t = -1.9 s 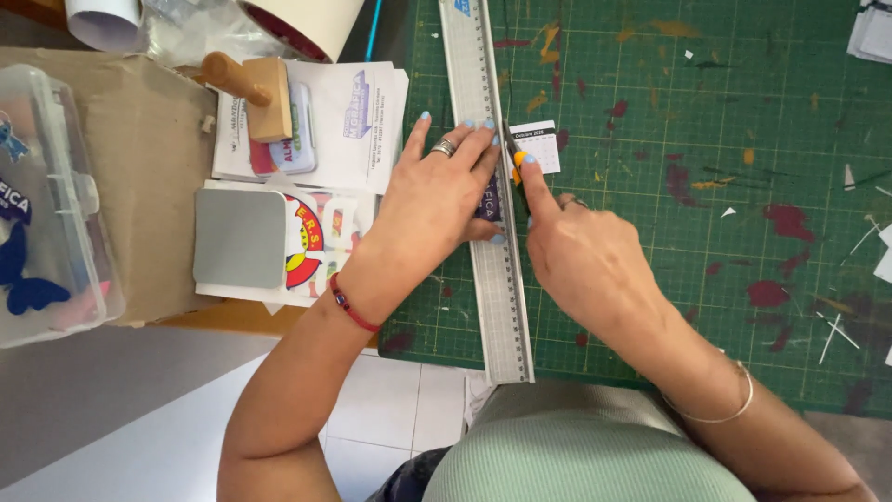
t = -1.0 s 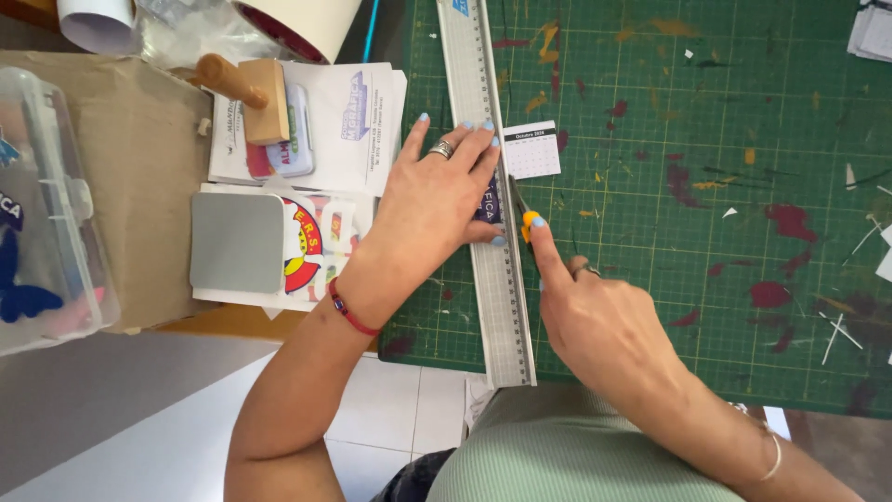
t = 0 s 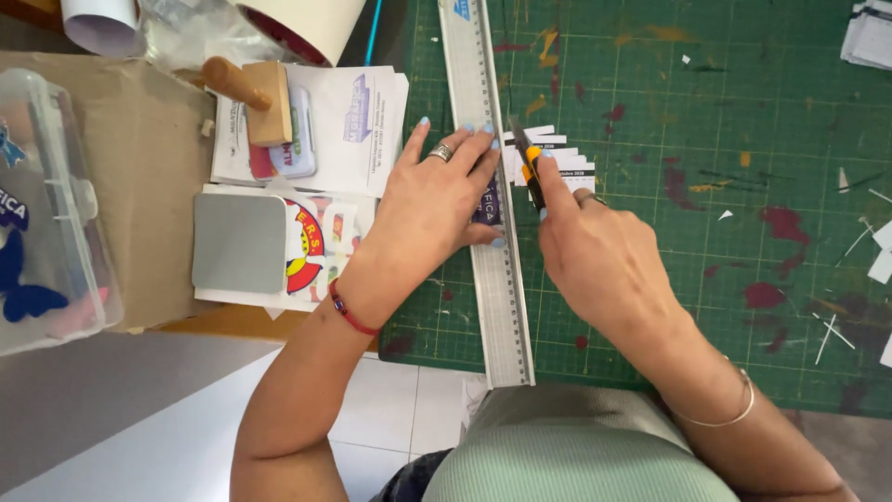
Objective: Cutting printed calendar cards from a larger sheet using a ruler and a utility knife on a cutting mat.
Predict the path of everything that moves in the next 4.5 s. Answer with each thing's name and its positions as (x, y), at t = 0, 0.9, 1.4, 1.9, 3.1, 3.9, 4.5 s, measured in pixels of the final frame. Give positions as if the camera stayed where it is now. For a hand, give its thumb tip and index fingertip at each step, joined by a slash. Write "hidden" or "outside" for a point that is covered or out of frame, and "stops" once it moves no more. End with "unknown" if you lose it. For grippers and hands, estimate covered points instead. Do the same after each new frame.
black and yellow utility knife: (532, 169) (529, 209) (531, 215) (532, 216) (554, 246) (803, 206) (777, 188)
stack of small calendar cards: (560, 165) (560, 165) (560, 165) (560, 165) (560, 165) (560, 165) (550, 181)
left hand: (493, 235)/(491, 152) (496, 235)/(490, 151) (496, 235)/(491, 149) (495, 235)/(491, 149) (493, 233)/(490, 150) (553, 347)/(485, 261) (534, 374)/(497, 300)
right hand: (551, 222)/(545, 161) (551, 267)/(539, 206) (551, 273)/(542, 212) (550, 274)/(539, 211) (563, 300)/(542, 234) (699, 243)/(698, 172) (559, 200)/(538, 131)

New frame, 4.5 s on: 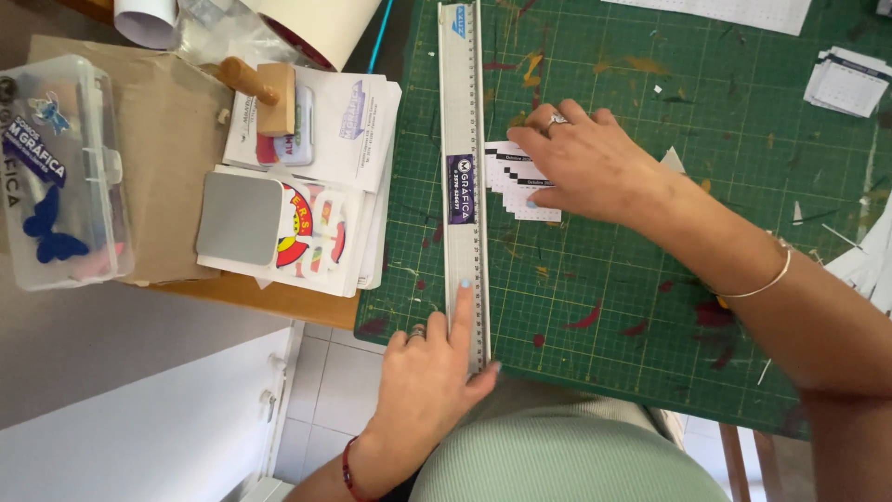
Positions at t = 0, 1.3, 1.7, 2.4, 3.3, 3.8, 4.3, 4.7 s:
long metal ruler with purple sticker: (464, 188) (431, 185) (416, 181) (426, 184) stops
left hand: (492, 360)/(463, 286) (424, 357)/(449, 341) (402, 360)/(423, 337) (467, 335)/(467, 295) (493, 231)/(490, 207) (493, 231)/(496, 201) (496, 242)/(496, 214) (497, 244)/(497, 217)
right hand: (532, 202)/(519, 137) (536, 197)/(521, 157) (537, 198)/(527, 163) (534, 198)/(516, 164) (526, 207)/(519, 175) (552, 207)/(546, 175) (538, 200)/(530, 153) (531, 203)/(533, 162)

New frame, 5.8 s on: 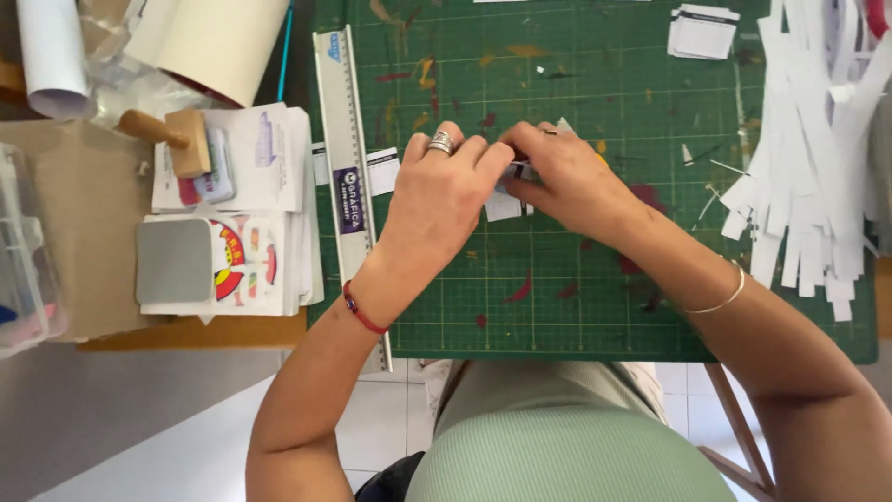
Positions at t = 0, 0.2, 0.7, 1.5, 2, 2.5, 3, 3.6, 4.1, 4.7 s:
stack of small calendar cards: (516, 170) (526, 173) (528, 190) (542, 206) (533, 236) (530, 233) (529, 230) (516, 235) (510, 233) (557, 245)
left hand: (476, 161)/(489, 167) (491, 172)/(503, 167) (508, 239)/(507, 137) (519, 357)/(520, 328) (509, 270)/(520, 263) (508, 260)/(472, 199) (509, 240)/(520, 228) (510, 243)/(516, 220) (504, 247)/(506, 215) (549, 265)/(550, 233)
right hand: (504, 192)/(511, 160) (522, 189)/(535, 173) (540, 205)/(557, 192) (558, 226)/(562, 208) (548, 245)/(528, 240) (544, 240)/(533, 229) (570, 225)/(569, 211) (559, 229)/(551, 219) (545, 262)/(538, 224) (582, 235)/(577, 238)

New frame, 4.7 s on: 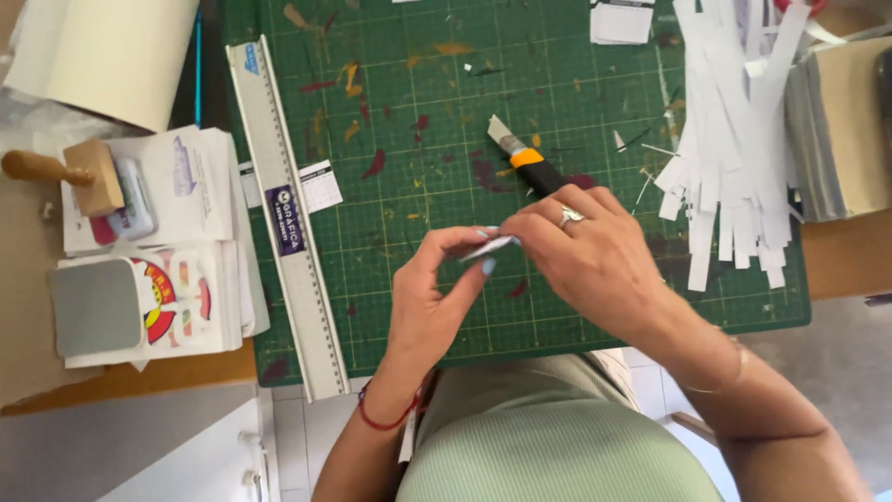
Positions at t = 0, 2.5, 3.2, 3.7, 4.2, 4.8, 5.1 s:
long metal ruler with purple sticker: (287, 219) (289, 213) (260, 219) (256, 222) (258, 222) (283, 217) (286, 218)
stack of small calendar cards: (489, 247) hidden (619, 15) stops
stack of small calendar cards: (251, 184) (251, 184) (251, 184) (256, 182) (229, 150) (296, 192) (294, 197)
left hand: (490, 266)/(487, 234) (365, 360)/(279, 316) (294, 406)/(256, 344) (278, 411)/(249, 348) (283, 409)/(251, 349) (322, 366)/(270, 331) (329, 362)/(272, 327)
right hand: (518, 232)/(514, 236) outside/(550, 3) (287, 183)/(289, 137) (290, 178)/(280, 151) (285, 150)/(265, 128) (338, 202)/(325, 157) (336, 203)/(320, 169)

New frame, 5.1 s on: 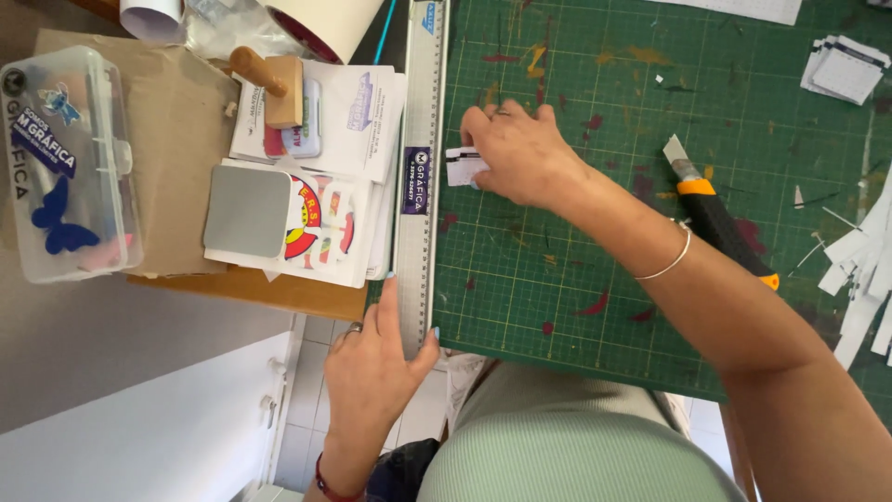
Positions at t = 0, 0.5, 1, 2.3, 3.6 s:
stack of small calendar cards: (466, 166) (645, 181) outside outside outside
single small calendar card: (467, 167) (589, 177) (843, 99) outside (890, 65)
left hand: (429, 330)/(389, 281) (548, 229)/(535, 165) (762, 102)/(744, 123) (838, 57)/(814, 74) (808, 93)/(807, 28)
right hand: (478, 180)/(473, 143) (584, 191)/(583, 169) (809, 127)/(817, 95) outside (844, 86)/(867, 45)

